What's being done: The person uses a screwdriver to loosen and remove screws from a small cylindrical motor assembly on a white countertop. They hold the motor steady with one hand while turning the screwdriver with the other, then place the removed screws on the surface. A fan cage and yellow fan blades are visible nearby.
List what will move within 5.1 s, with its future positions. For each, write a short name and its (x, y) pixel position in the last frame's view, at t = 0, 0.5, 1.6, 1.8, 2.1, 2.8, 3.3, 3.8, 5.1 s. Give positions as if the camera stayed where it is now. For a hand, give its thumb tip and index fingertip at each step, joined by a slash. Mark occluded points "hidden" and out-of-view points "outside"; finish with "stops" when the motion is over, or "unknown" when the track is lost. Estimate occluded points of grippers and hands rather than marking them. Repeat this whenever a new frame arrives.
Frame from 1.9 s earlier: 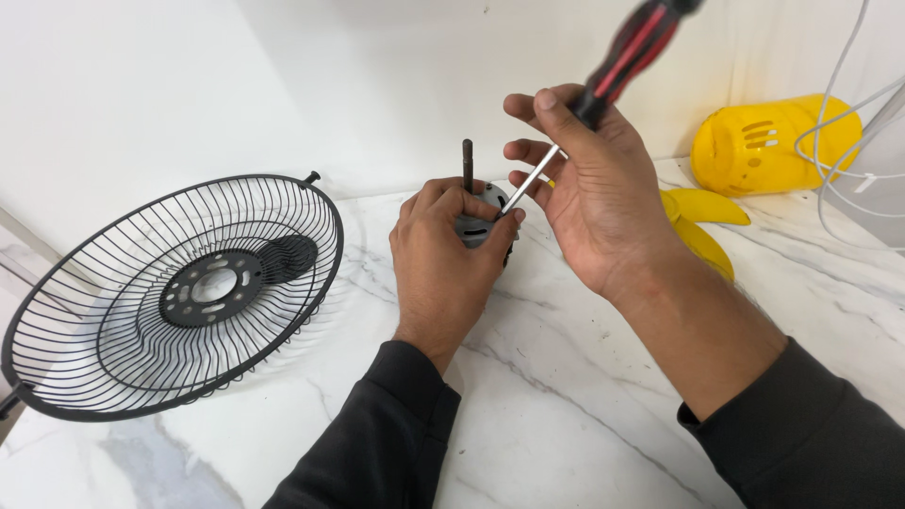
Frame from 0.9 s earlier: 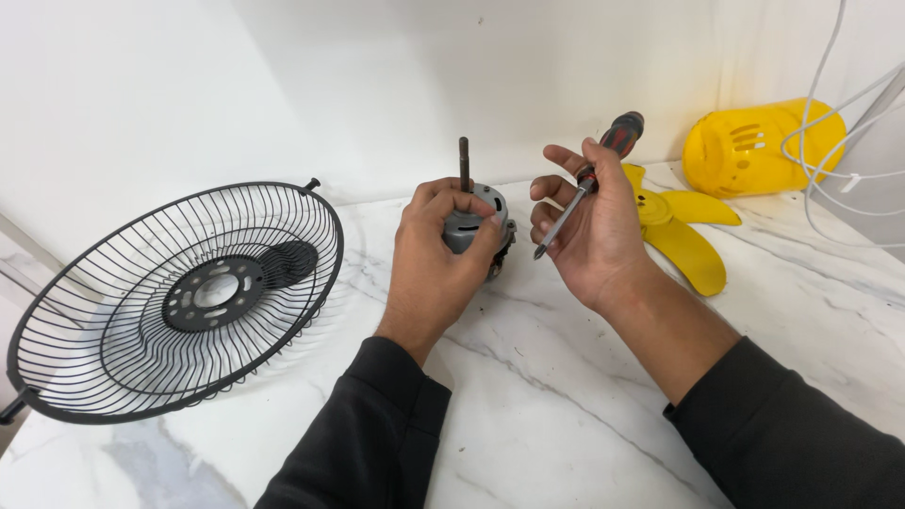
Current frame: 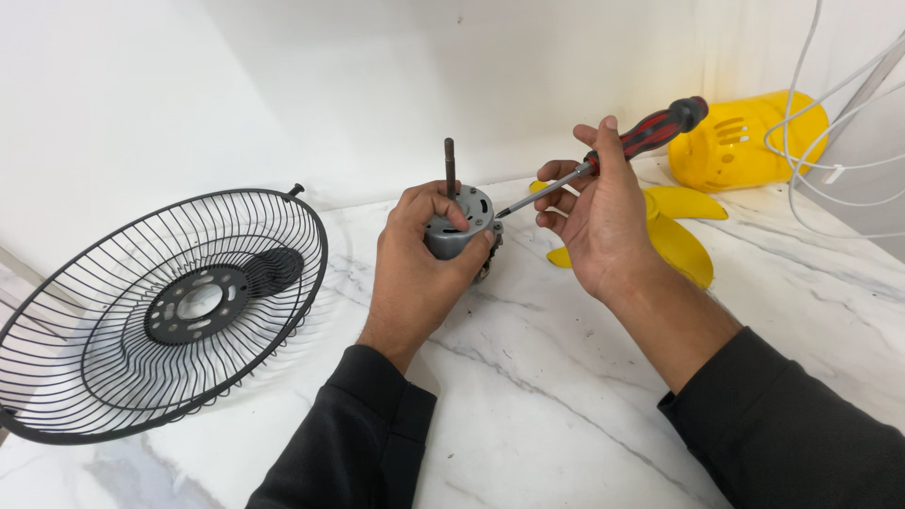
red and black screwdriver: (611, 156) (608, 140) (598, 163) (595, 174) (605, 179) (594, 186) (593, 184) (593, 169) (607, 127)
right hand: (613, 122)/(573, 136) (617, 101)/(571, 116) (602, 132)/(568, 143) (599, 146)/(571, 155) (611, 149)/(578, 159) (593, 156)/(566, 165) (597, 155)/(570, 165) (588, 139)/(563, 153) (593, 97)/(570, 104)

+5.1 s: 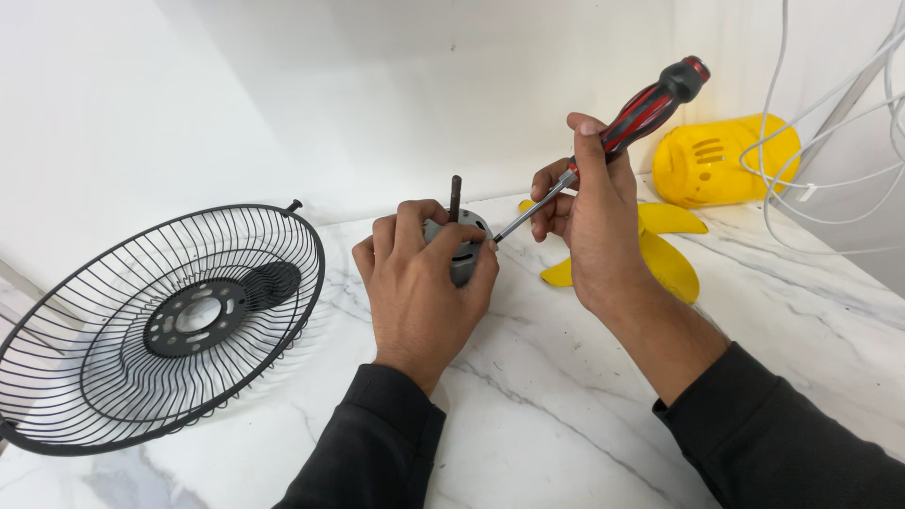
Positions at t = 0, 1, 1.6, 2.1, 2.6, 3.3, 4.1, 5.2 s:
red and black screwdriver: (602, 148) (586, 160) (544, 200) (541, 200) (560, 202) (590, 197) (580, 204) (589, 170)
gray cylindrical fan motor with shaft: (458, 250) (462, 248) (465, 249) (461, 245) (452, 239) (435, 232) (444, 234) (435, 236)
left hand: (486, 255)/(475, 244) (486, 248)/(479, 240) (480, 251)/(473, 240) (487, 247)/(468, 229) (499, 252)/(398, 197) (459, 266)/(425, 207) (466, 270)/(453, 223) (472, 228)/(419, 212)
right hand: (590, 121)/(567, 124) (561, 143)/(544, 140) (509, 205)/(509, 182) (503, 214)/(492, 207) (531, 197)/(511, 208) (582, 173)/(534, 196) (564, 193)/(533, 218) (561, 165)/(530, 170)

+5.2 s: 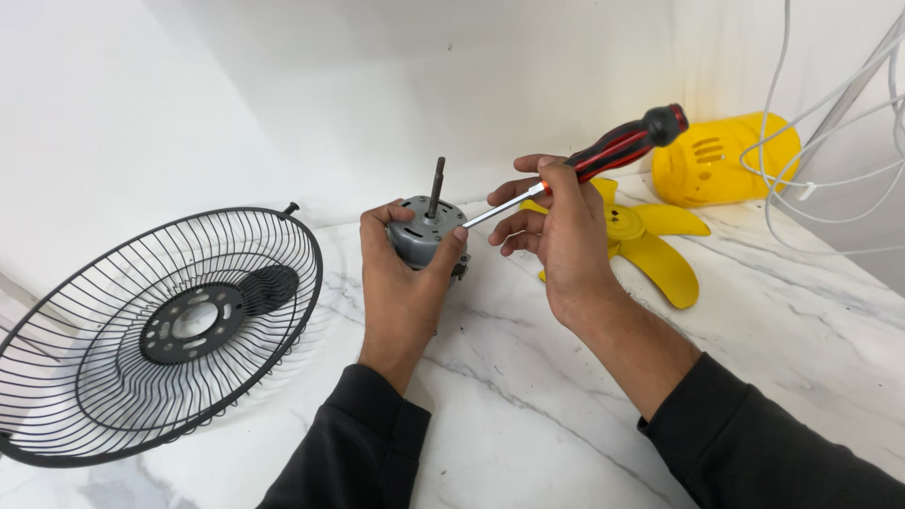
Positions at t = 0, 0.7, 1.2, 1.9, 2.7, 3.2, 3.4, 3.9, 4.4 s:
red and black screwdriver: (577, 170) (510, 122) (515, 118) (526, 114) (505, 108) (499, 113) (498, 114) (489, 113) (462, 101)
left hand: (463, 229)/(412, 214) (456, 243)/(433, 235) (451, 243)/(443, 229) (460, 241)/(446, 233) (459, 244)/(443, 240) (462, 239)/(444, 238) (453, 244)/(443, 236) (458, 240)/(444, 242) (461, 241)/(442, 246)
right hand: (549, 166)/(520, 171) (461, 138)/(471, 113) (483, 113)/(460, 133) (495, 108)/(471, 129) (469, 114)/(451, 129) (462, 121)/(448, 134) (459, 121)/(450, 128) (454, 112)/(469, 86) (436, 130)/(464, 108)

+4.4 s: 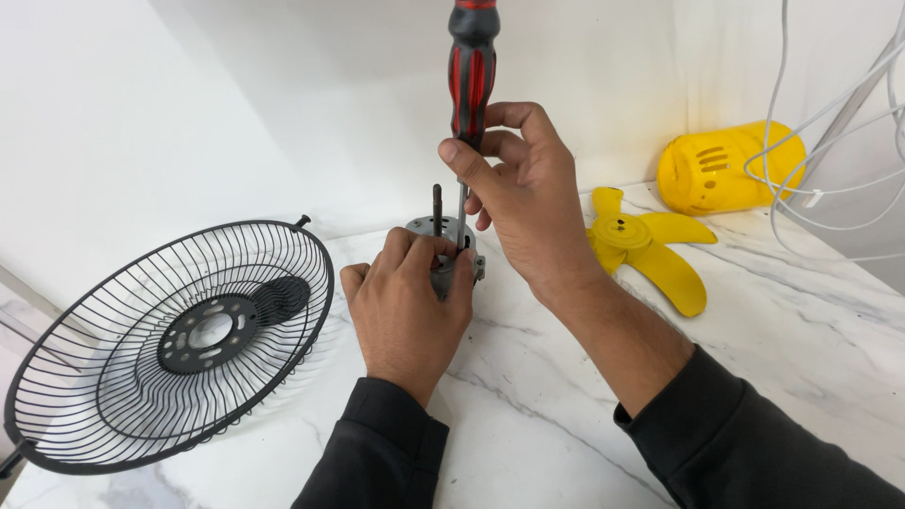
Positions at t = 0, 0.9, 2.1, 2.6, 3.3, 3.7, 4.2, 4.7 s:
red and black screwdriver: (468, 120) (453, 122) (461, 128) (453, 123) (446, 123) (461, 123) (476, 125) (461, 118)
right hand: (442, 150)/(470, 127) (439, 159)/(465, 112) (432, 165)/(452, 134) (441, 162)/(457, 122) (435, 165)/(456, 139) (462, 151)/(457, 137) (440, 165)/(444, 137) (461, 148)/(464, 135)

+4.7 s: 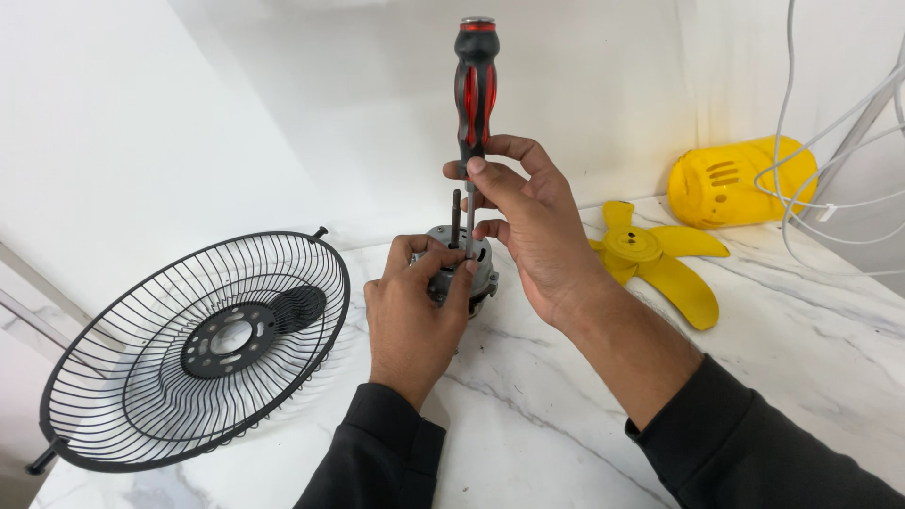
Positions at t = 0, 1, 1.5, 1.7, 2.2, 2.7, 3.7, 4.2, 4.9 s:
red and black screwdriver: (474, 136) (464, 143) (481, 142) (479, 141) (487, 143) (518, 153) (468, 147) (465, 144) (497, 149)
right hand: (474, 164)/(476, 151) (455, 183)/(462, 165) (468, 168)/(471, 158) (465, 166)/(461, 160) (472, 165)/(474, 155) (475, 156)/(452, 165) (447, 175)/(455, 167) (454, 175)/(461, 164) (458, 176)/(480, 158)

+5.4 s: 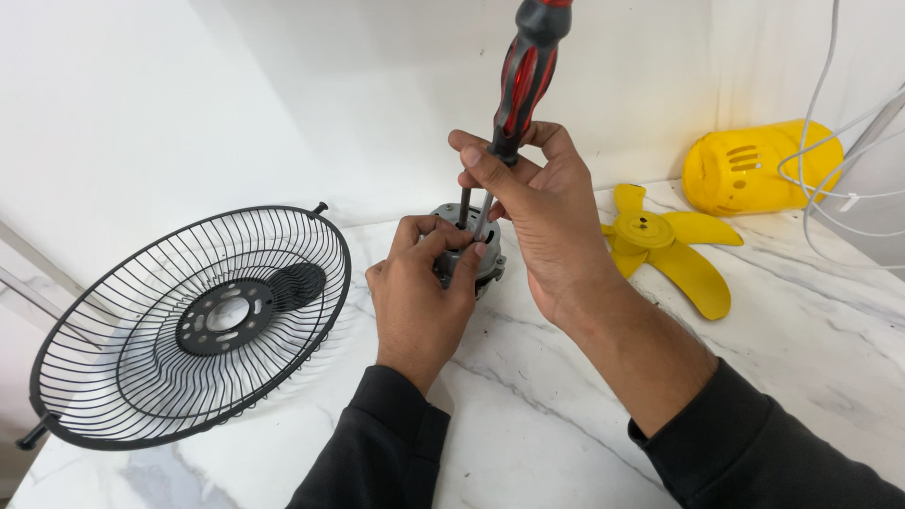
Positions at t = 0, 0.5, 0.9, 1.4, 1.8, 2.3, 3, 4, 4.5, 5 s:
red and black screwdriver: (512, 122) (476, 118) (509, 122) (521, 116) (561, 100) (536, 121) (502, 131) (512, 127) (522, 117) (510, 115)
left hand: (481, 251)/(472, 248) (482, 252)/(474, 248) (485, 251)/(471, 250) (480, 254)/(469, 250) (465, 255)/(464, 245) (471, 246)/(458, 249) (462, 253)/(460, 242) (459, 255)/(463, 242) (464, 253)/(458, 244) (482, 255)/(470, 250)
right hand: (473, 155)/(500, 135) (464, 161)/(492, 142) (475, 148)/(488, 147) (499, 141)/(525, 107) (544, 117)/(565, 89) (519, 140)/(538, 116) (491, 155)/(505, 123) (499, 151)/(516, 122) (508, 137)/(528, 108) (492, 146)/(512, 104)

